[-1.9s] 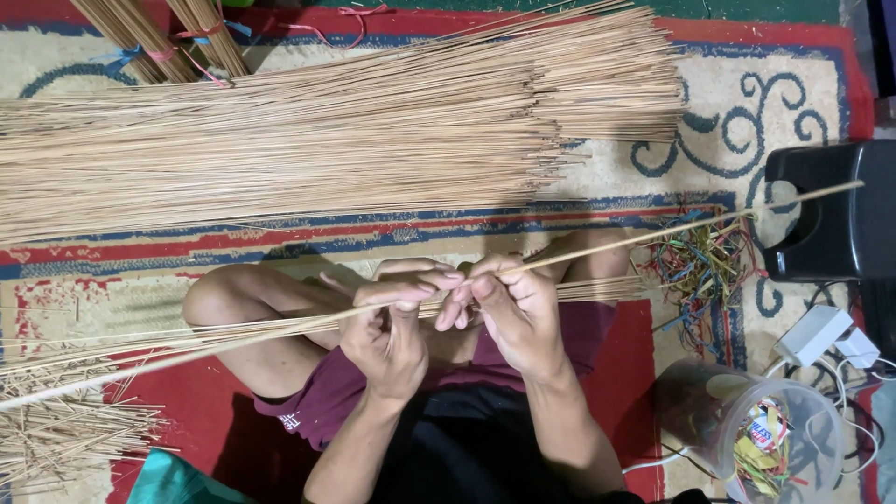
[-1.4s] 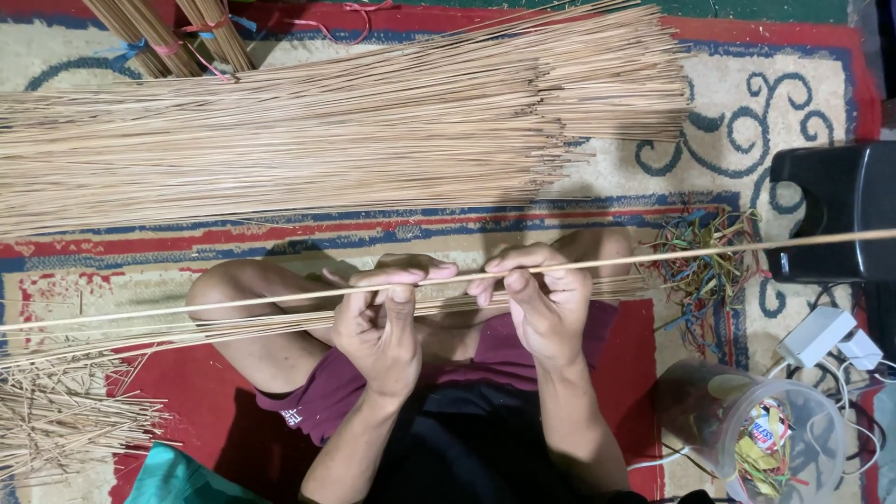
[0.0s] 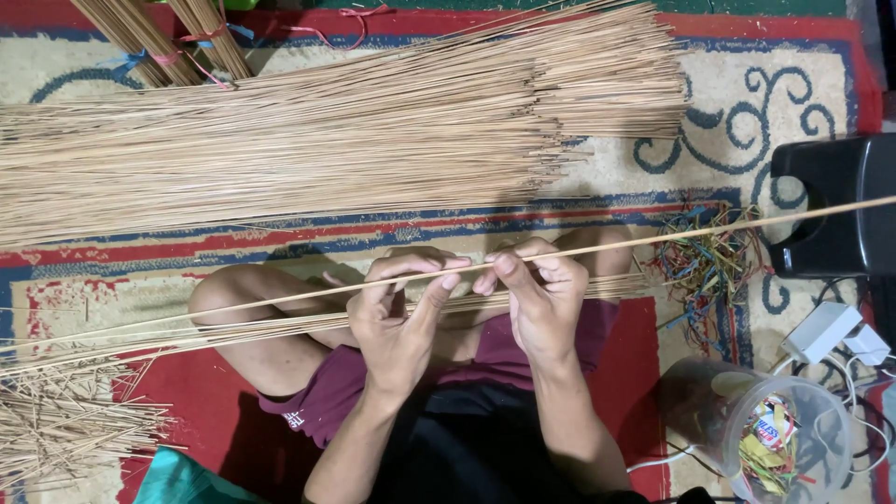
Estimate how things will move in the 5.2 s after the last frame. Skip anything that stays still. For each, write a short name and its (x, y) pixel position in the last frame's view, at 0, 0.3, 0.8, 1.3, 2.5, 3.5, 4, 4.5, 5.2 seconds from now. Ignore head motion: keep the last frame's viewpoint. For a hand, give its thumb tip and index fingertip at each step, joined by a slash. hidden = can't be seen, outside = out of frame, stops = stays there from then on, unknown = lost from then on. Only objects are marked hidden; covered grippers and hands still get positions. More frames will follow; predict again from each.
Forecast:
long thin wooden stick: (434, 273) (435, 272) (433, 278) (435, 279) (432, 291) (442, 303) (438, 285) (442, 292) (441, 296)
left hand: (460, 275)/(439, 272) (412, 267)/(438, 267) (430, 271)/(443, 271) (430, 277)/(446, 274) (432, 288)/(448, 281) (452, 306)/(468, 295) (427, 285)/(448, 279) (442, 287)/(458, 283) (447, 292)/(463, 288)
right hand: (497, 255)/(490, 259) (516, 250)/(505, 257) (496, 269)/(505, 253) (478, 275)/(502, 251) (498, 279)/(508, 269) (521, 278)/(486, 284) (483, 275)/(468, 279) (513, 273)/(550, 252) (500, 278)/(556, 253)

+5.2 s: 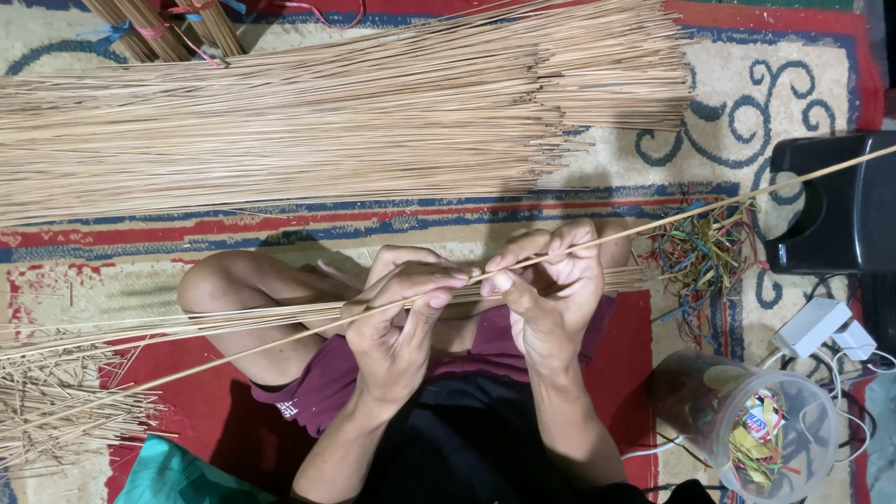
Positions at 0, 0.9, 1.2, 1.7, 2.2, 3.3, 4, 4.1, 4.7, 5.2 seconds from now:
left hand: (448, 285)/(464, 281) (438, 289)/(453, 284) (442, 291)/(460, 285) (444, 291)/(448, 276) (448, 293)/(450, 276) (440, 283)/(448, 281) (441, 287)/(451, 288) (441, 287)/(448, 290) (421, 282)/(434, 280) (438, 285)/(449, 280)
right hand: (502, 271)/(559, 246) (494, 270)/(491, 277) (483, 280)/(495, 280) (490, 278)/(489, 258) (484, 286)/(492, 267) (492, 272)/(501, 270) (489, 274)/(501, 272) (484, 272)/(498, 267) (510, 273)/(480, 258) (504, 268)/(495, 264)

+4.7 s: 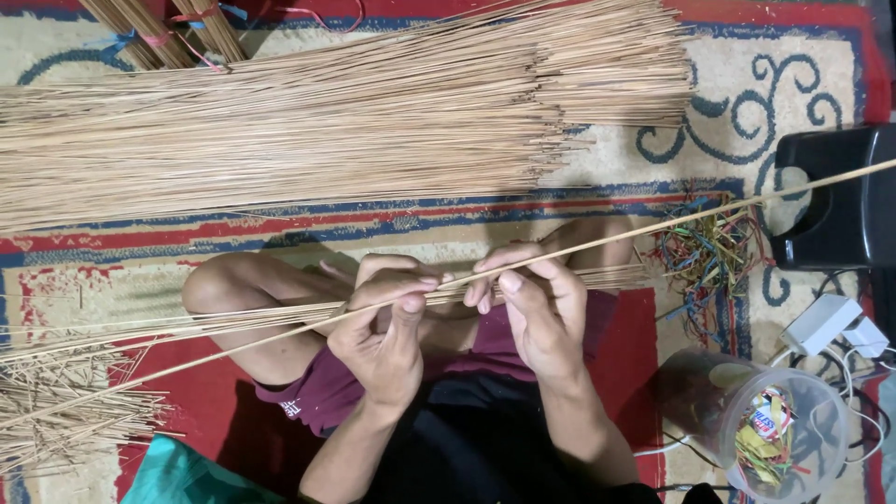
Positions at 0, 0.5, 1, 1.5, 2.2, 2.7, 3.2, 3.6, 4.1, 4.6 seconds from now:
long thin wooden stick: (437, 287) (440, 287) (437, 283) (439, 285) (432, 263) (432, 255) (417, 257) (373, 263) (328, 264) (338, 255)
left hand: (419, 289)/(433, 286) (435, 292)/(448, 286) (423, 284)/(442, 282) (432, 289)/(448, 286) (441, 263)/(411, 257) (401, 251)/(396, 251) (408, 248)/(407, 246) (408, 248)/(412, 246) (348, 251)/(356, 244) (395, 235)/(421, 238)
right hand: (508, 278)/(479, 264) (502, 273)/(494, 269) (507, 274)/(493, 260) (493, 262)/(485, 271) (509, 256)/(507, 249) (553, 230)/(539, 232) (503, 250)/(496, 250) (542, 236)/(526, 240) (614, 229)/(598, 229) (516, 239)/(504, 226)

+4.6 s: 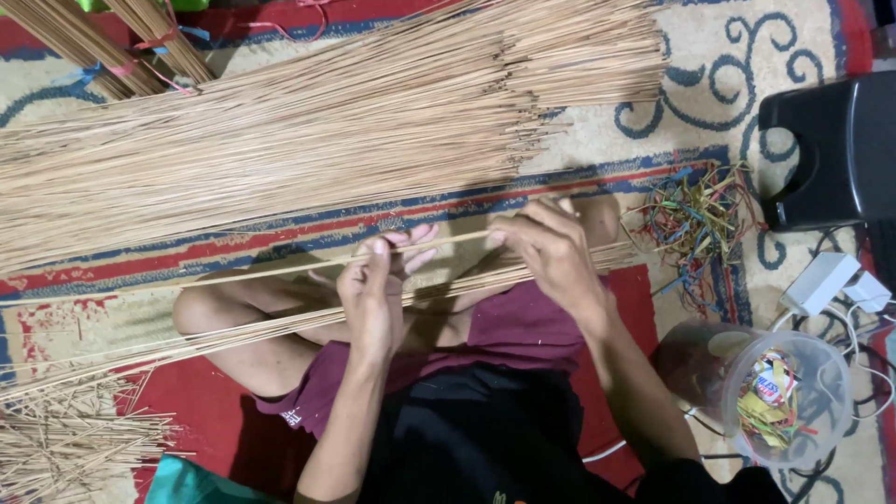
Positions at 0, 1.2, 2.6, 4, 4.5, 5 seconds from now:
long thin wooden stick: (322, 263) (352, 278) (364, 269) stops
left hand: (375, 239)/(402, 240) (304, 266)/(303, 245) (397, 301)/(404, 296) stops
right hand: (499, 232)/(485, 221) (574, 238)/(573, 223) (473, 295)/(465, 289) (475, 287)/(464, 278) stops

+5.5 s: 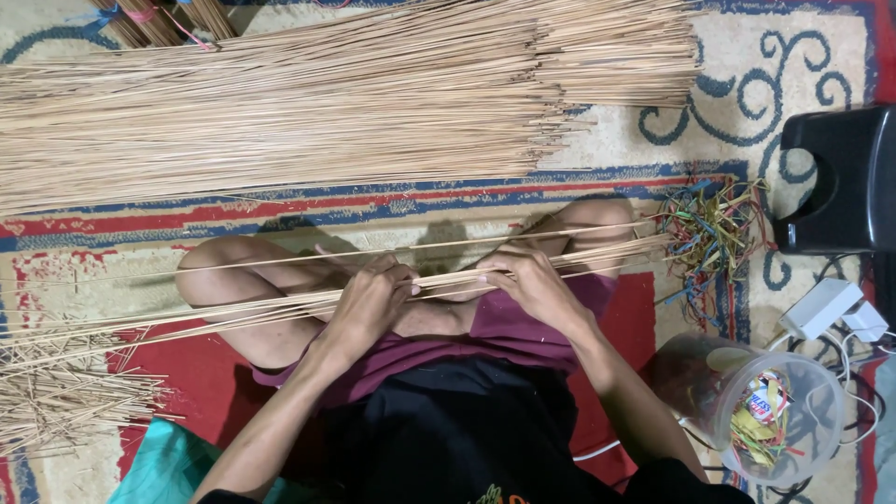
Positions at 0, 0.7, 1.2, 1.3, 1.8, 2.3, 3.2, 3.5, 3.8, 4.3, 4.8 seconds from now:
small bunch of thin sticks: (322, 302) (322, 305) (322, 305) (321, 306) (321, 308) (321, 309) (311, 313) (311, 313) (311, 313) (325, 332) (339, 332)
long thin wooden stick: hidden hidden hidden hidden hidden hidden (333, 256) (336, 259) (339, 257) (312, 274) (312, 274)
left hand: (411, 290)/(414, 285) (414, 290)/(413, 283) (417, 294)/(415, 284) (418, 287)/(416, 283) (413, 287)/(417, 286) (411, 287)/(416, 285) (385, 264)/(385, 255) (388, 265)/(388, 253) (432, 286)/(419, 268) (426, 310)/(438, 298) (409, 236)/(404, 228)
right hand: (485, 280)/(476, 274) (485, 277)/(478, 271) (485, 279)/(479, 273) (483, 279)/(477, 273) (483, 279)/(477, 273) (483, 279)/(477, 272) (488, 244)/(484, 244) (501, 242)/(491, 244) (497, 247)/(494, 220) (501, 253)/(489, 244) (508, 164)/(503, 156)

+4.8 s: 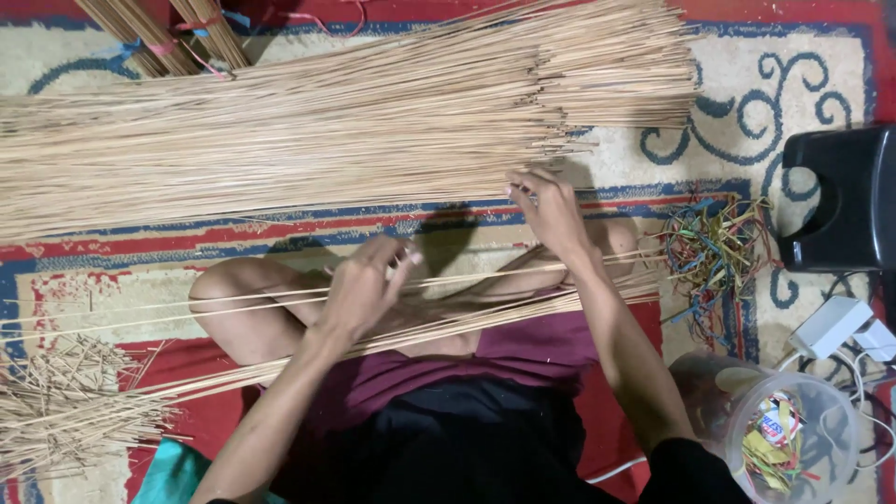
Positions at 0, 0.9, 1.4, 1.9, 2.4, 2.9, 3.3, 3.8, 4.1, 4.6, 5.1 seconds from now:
long thin wooden stick: hidden (336, 155) (411, 192) (454, 206) (443, 184) (432, 177) (450, 191) (437, 224) (442, 233) (449, 233) (459, 231)
left hand: (413, 262)/(409, 254) (322, 138)/(330, 123) (371, 181)/(405, 191) (398, 196)/(425, 213) (356, 185)/(381, 183) (353, 187)/(351, 169) (395, 193)/(413, 191) (395, 215)/(424, 222) (383, 225)/(413, 228) (384, 233)/(422, 236) (397, 232)/(431, 236)
right hand: (509, 192)/(505, 184) (538, 137)/(534, 134) (596, 146)/(660, 133) (515, 200)/(506, 188) (551, 171)/(539, 179) (546, 165)/(535, 169) (517, 171)/(506, 178) (474, 209)/(454, 219) (492, 220)/(470, 223) (481, 214)/(459, 200) (488, 220)/(483, 192)

